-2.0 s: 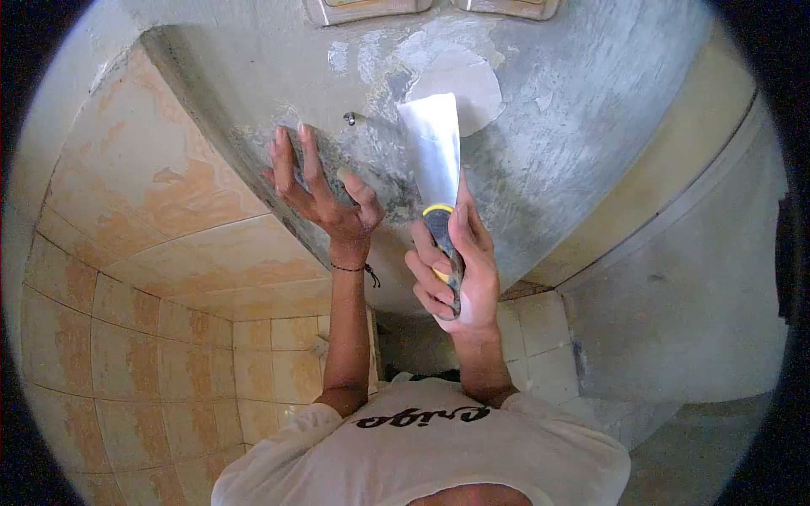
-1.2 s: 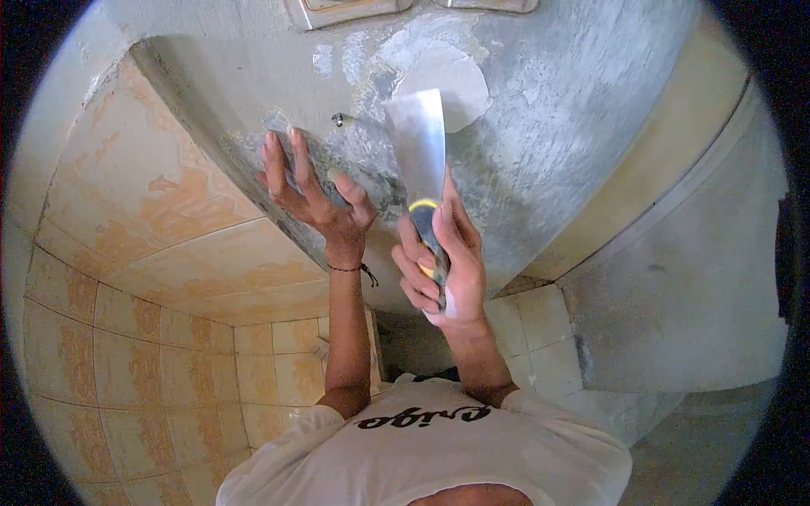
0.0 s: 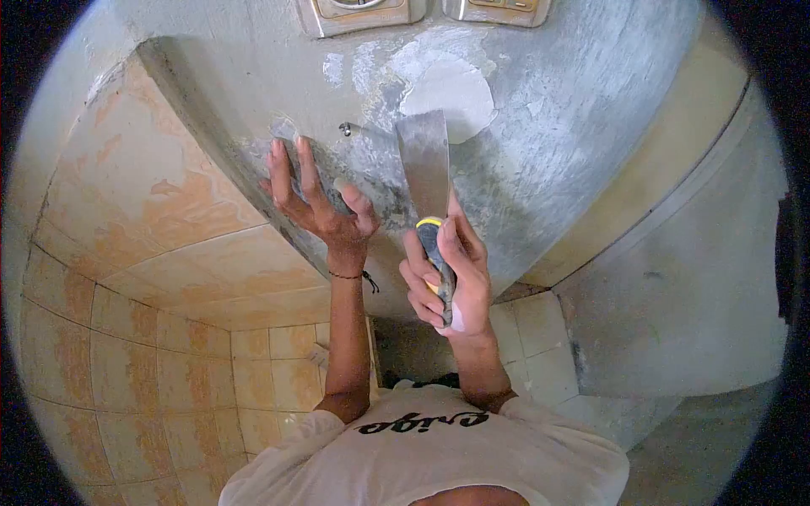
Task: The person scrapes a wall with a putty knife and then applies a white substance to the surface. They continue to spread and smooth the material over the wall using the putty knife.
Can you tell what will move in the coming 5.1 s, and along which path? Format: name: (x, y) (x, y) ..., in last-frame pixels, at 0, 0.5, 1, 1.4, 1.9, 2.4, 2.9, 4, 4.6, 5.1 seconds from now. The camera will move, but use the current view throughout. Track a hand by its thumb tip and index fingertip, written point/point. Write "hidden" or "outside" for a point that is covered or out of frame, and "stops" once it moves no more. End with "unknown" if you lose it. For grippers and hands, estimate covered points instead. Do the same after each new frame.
putty knife with grey and yellow handle: (430, 218) (454, 245) (451, 252) (375, 239) (354, 207) (346, 203) (357, 213) (349, 212) (365, 218) (331, 194)
left hand: (348, 180)/(302, 139) (359, 209)/(312, 175) (360, 201)/(290, 173) (366, 212)/(285, 185) (372, 207)/(288, 184) (356, 206)/(290, 184) (371, 206)/(288, 185) stops
right hand: (453, 221)/(437, 173) (474, 238)/(439, 256) (451, 284)/(445, 239) (408, 261)/(381, 205) (373, 226)/(360, 176) (362, 223)/(349, 175) (372, 235)/(362, 180) (367, 238)/(355, 182) (378, 243)/(363, 191) (355, 221)/(345, 170)

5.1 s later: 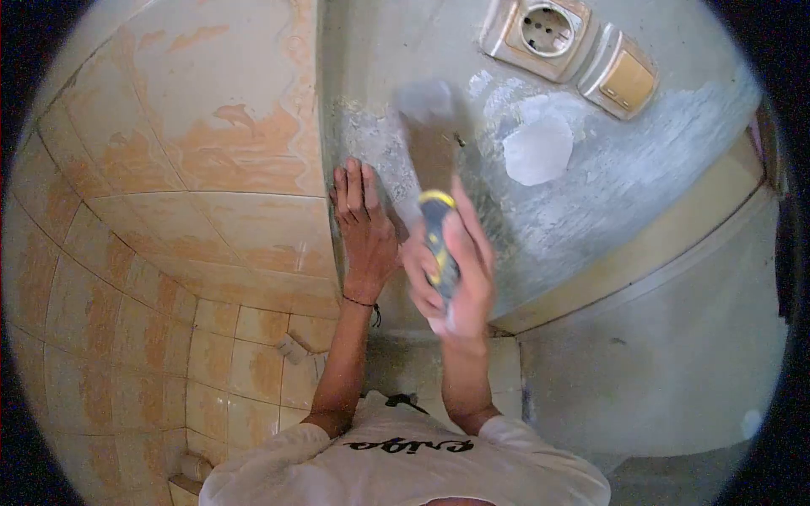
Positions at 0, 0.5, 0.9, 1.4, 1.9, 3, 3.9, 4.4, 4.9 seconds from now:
putty knife with grey and yellow handle: (437, 194) (445, 215) (453, 232) (435, 192) (444, 218) (463, 229) (462, 232) (458, 200) (461, 222)
right hand: (461, 226)/(449, 176) (458, 245)/(450, 188) (466, 256)/(456, 203) (457, 228)/(453, 178) (458, 249)/(448, 192) (483, 254)/(456, 207) (491, 238)/(455, 193) (493, 215)/(464, 166) (485, 223)/(455, 168)

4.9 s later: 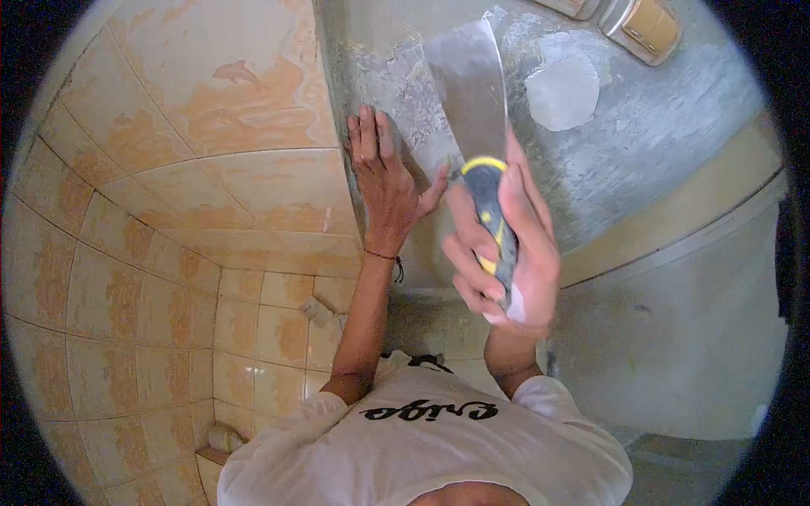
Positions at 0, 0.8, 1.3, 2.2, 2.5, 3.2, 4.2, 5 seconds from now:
putty knife with grey and yellow handle: (483, 161) (465, 144) (488, 159) (487, 153) (472, 144) (481, 154) (491, 159) (438, 202)
left hand: (449, 163)/(379, 112) (418, 162)/(380, 123) (427, 155)/(385, 115) (442, 159)/(383, 114) (429, 162)/(378, 122) (425, 157)/(380, 120) (422, 152)/(381, 119) (444, 165)/(383, 123)
right hand: (510, 159)/(473, 105) (503, 159)/(468, 113) (519, 166)/(479, 114) (512, 158)/(479, 109) (501, 152)/(468, 104) (501, 161)/(471, 107) (516, 162)/(480, 110) (453, 225)/(444, 183)

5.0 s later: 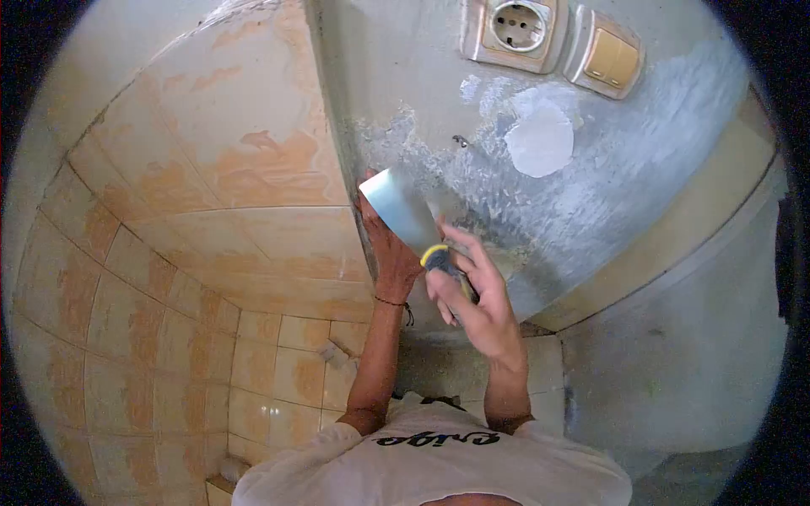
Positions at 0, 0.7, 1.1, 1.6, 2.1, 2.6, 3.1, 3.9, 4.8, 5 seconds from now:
putty knife with grey and yellow handle: (432, 252) (479, 241) (505, 228) (486, 118) (518, 132) (481, 127) (487, 128) (510, 134) (487, 132) (461, 138)
left hand: (442, 216)/(385, 183) (430, 215)/(430, 192) (422, 202)/(391, 182) (426, 213)/(405, 201) stops
right hand: (444, 270)/(437, 234) (499, 234)/(502, 223) (614, 181)/(575, 223) (635, 110)/(590, 167) (653, 161)/(599, 186) (611, 150)/(567, 187) (636, 161)/(583, 195) (622, 159)/(575, 188) (612, 148)/(555, 180) (585, 133)/(543, 179)

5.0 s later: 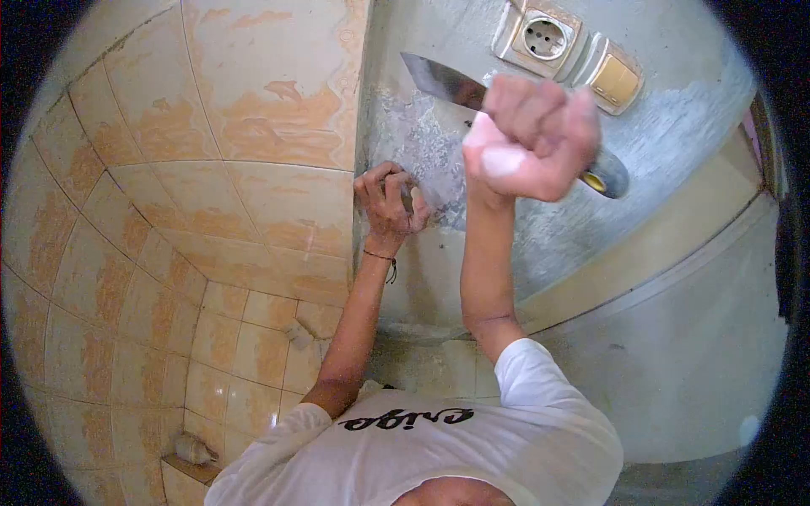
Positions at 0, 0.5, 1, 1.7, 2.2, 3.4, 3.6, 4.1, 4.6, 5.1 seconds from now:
putty knife with grey and yellow handle: (495, 104) (465, 97) (519, 117) (481, 109) (479, 106) (484, 108) (477, 104) (491, 110) (507, 121) (502, 115)
right hand: (592, 113)/(552, 148) (559, 93)/(533, 127) (596, 133)/(557, 160) (588, 139)/(542, 168) (597, 134)/(551, 168) (588, 128)/(541, 161) (586, 129)/(538, 161) (581, 135)/(536, 163) (603, 138)/(553, 175) (593, 126)/(550, 164)

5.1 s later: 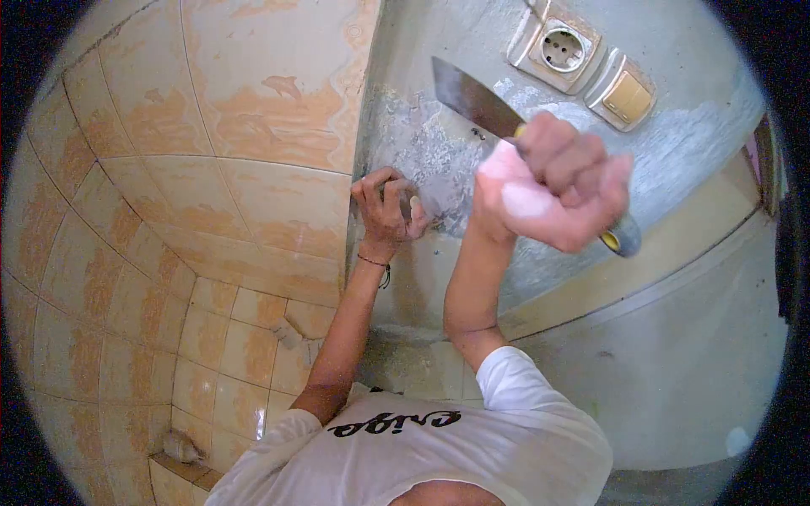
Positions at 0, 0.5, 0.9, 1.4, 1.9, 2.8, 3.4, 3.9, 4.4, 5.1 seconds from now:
putty knife with grey and yellow handle: (521, 133) (496, 127) (514, 138) (503, 132) (495, 135) (511, 138) (546, 169) (522, 149) (572, 177) (536, 153)
right hand: (616, 155)/(566, 187) (588, 148)/(546, 188) (617, 166)/(563, 199) (607, 151)/(552, 192) (579, 152)/(542, 179) (560, 180)/(539, 187) (647, 236)/(594, 247) (584, 202)/(571, 215) (631, 210)/(596, 220) (634, 205)/(588, 220)

